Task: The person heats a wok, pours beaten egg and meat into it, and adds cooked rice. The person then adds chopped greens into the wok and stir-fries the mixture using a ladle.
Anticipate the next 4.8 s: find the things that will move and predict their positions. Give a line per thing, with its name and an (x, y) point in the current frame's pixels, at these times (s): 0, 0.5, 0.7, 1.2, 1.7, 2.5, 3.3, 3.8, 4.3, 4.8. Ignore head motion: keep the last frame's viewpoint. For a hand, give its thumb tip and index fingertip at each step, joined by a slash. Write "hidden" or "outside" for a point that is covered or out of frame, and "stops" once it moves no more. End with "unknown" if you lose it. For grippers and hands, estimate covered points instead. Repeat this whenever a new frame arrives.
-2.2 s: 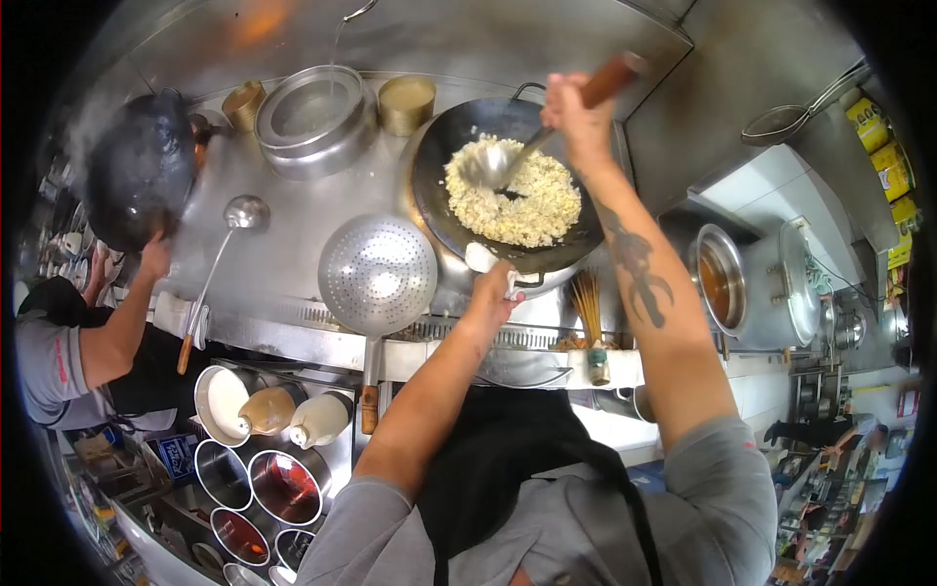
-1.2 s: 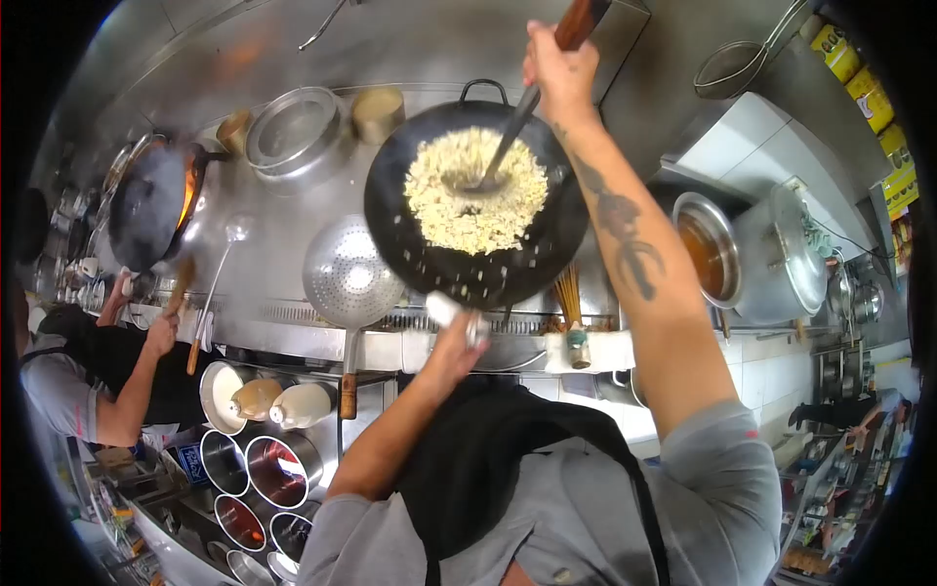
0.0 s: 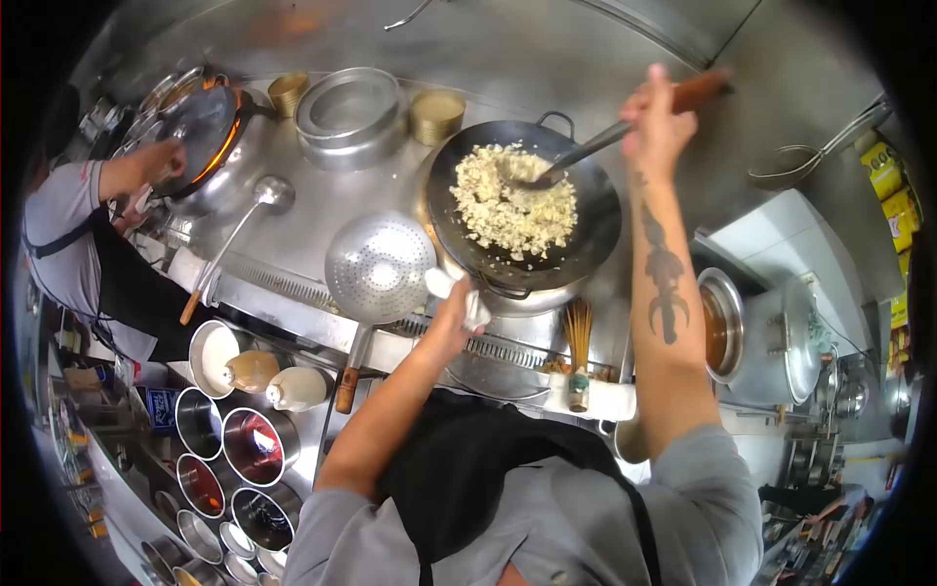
steel ladle with wooden handle: (593, 145) (561, 155) (555, 143) (592, 190) (646, 176) (600, 161) (581, 155) (569, 191) (615, 217) (551, 301)
white cloth: (454, 293) (411, 353) (413, 351) (410, 354) (399, 356) stops
left hand: (465, 281)/(475, 289) (413, 364)/(392, 346) (413, 366)/(393, 348) (419, 376)/(386, 334) (410, 429)/(405, 420) (394, 478)/(395, 479) (406, 505)/(405, 504) (431, 526)/(430, 526) (416, 541)/(413, 539) outside
right hand: (654, 72)/(654, 94) (581, 72)/(587, 86) (596, 83)/(600, 97) (596, 101)/(605, 117) (681, 103)/(684, 112) (633, 84)/(636, 96) (590, 72)/(594, 86) (571, 124)/(574, 136) (666, 143)/(657, 150) (490, 329)/(492, 321)

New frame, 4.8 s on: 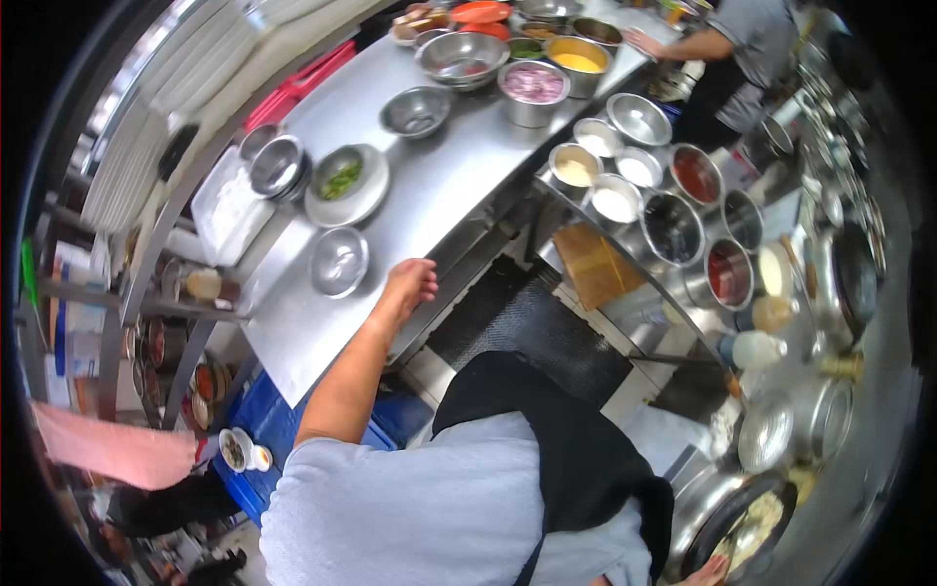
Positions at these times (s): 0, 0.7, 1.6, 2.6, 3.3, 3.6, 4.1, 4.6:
steel ladle with wooden handle: (736, 554) hidden hidden (740, 547) outside outside outside (705, 582)
empty steel bowl: (338, 261) (304, 249) (403, 106) (447, 110) stops
steel bowl for chopped greens: (340, 174) (340, 174) (340, 174) (349, 202) (784, 301) (825, 514) (797, 531) (799, 419)
chopped greens: (341, 180) (341, 180) (341, 180) (348, 206) (786, 319) (822, 484) (739, 525) (739, 525)
left hand: (428, 265)/(432, 266) (332, 243)/(325, 230) (396, 155)/(398, 151) (335, 221)/(345, 215) (782, 340)/(783, 328) (815, 506)/(814, 503) (781, 520)/(782, 518) (789, 426)/(789, 425)
right hand: (736, 513)/(736, 514) (714, 459)/(718, 461) (712, 484)/(721, 487) (717, 558)/(727, 557) outside outside outside outside

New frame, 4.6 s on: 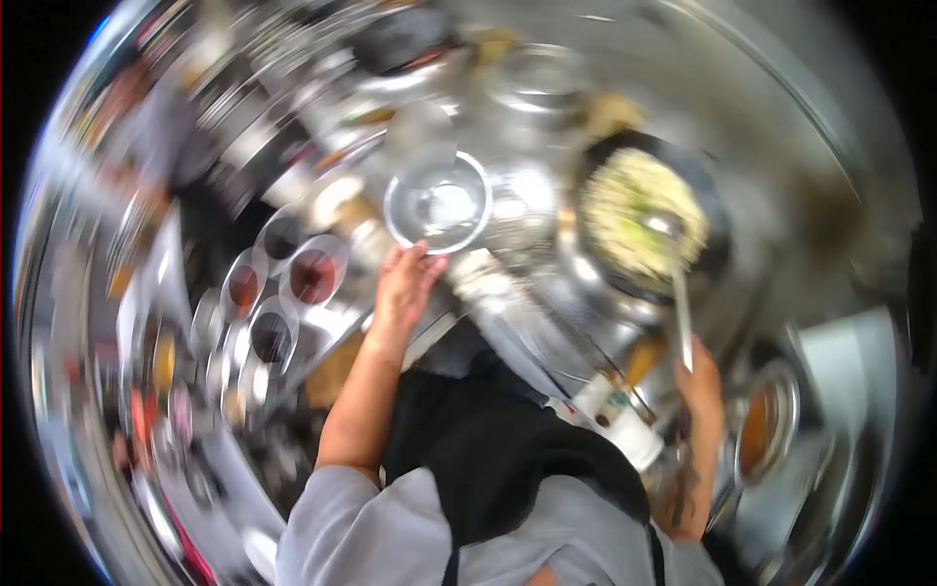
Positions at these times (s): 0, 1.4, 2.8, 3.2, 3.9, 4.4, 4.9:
steel ladle with wooden handle: (681, 300) (656, 298) (666, 222) (678, 280) (661, 311) (702, 312) (655, 261)
white cloth: (477, 275) (477, 275) (592, 266) (586, 247) (575, 270) (582, 256) (588, 245)
left hand: (421, 242)/(422, 240) (410, 354)/(407, 340) (601, 232)/(612, 253) (605, 251)/(604, 254) (600, 270)/(602, 277) (601, 258)/(601, 263) (608, 253)/(607, 253)
right hand: (682, 362)/(691, 337) (650, 366)/(665, 333) (658, 253)/(653, 260) (683, 345)/(688, 342) (689, 404)/(697, 380) (721, 385)/(728, 378) (663, 325)/(665, 320)

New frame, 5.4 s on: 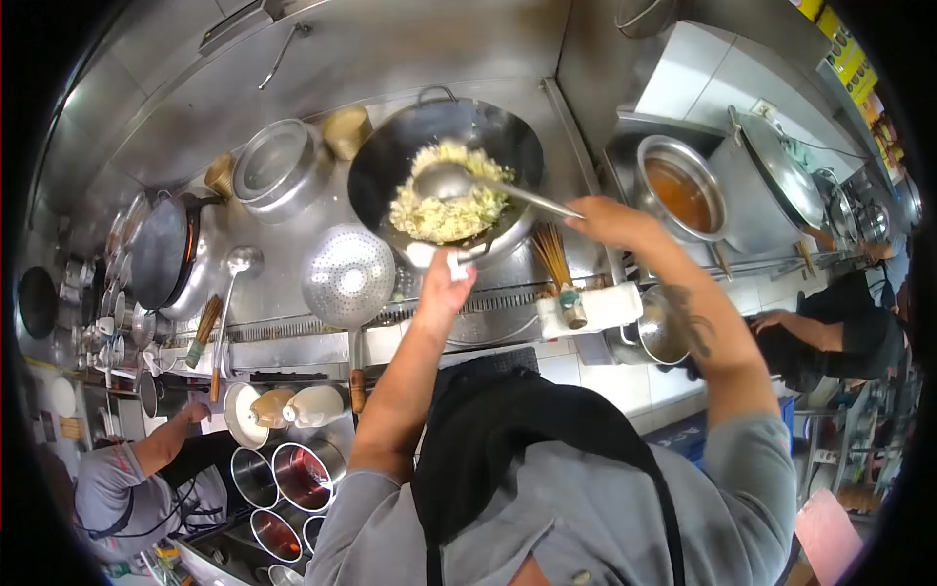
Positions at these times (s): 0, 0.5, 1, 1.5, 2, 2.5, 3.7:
black wok: (445, 177) (447, 203) (447, 197) (442, 191) (443, 181) (442, 169) (447, 180)
steel ladle with wooden handle: (520, 195) (512, 207) (514, 222) (524, 229) (545, 190) (472, 194) (512, 208)
white cloth: (438, 258) (450, 323) (439, 295) (422, 268) (429, 268) (421, 241) (425, 258)
left hand: (448, 249)/(453, 251) (464, 307)/(468, 311) (450, 283)/(456, 286) (440, 256)/(443, 256) (443, 262)/(446, 263) (440, 231)/(440, 231) (442, 242)/(446, 246)
right hand: (573, 230)/(573, 225) (565, 242)/(563, 230) (581, 250)/(577, 239) (608, 254)/(596, 233) (608, 214)/(611, 204) (520, 217)/(519, 208) (576, 236)/(575, 228)

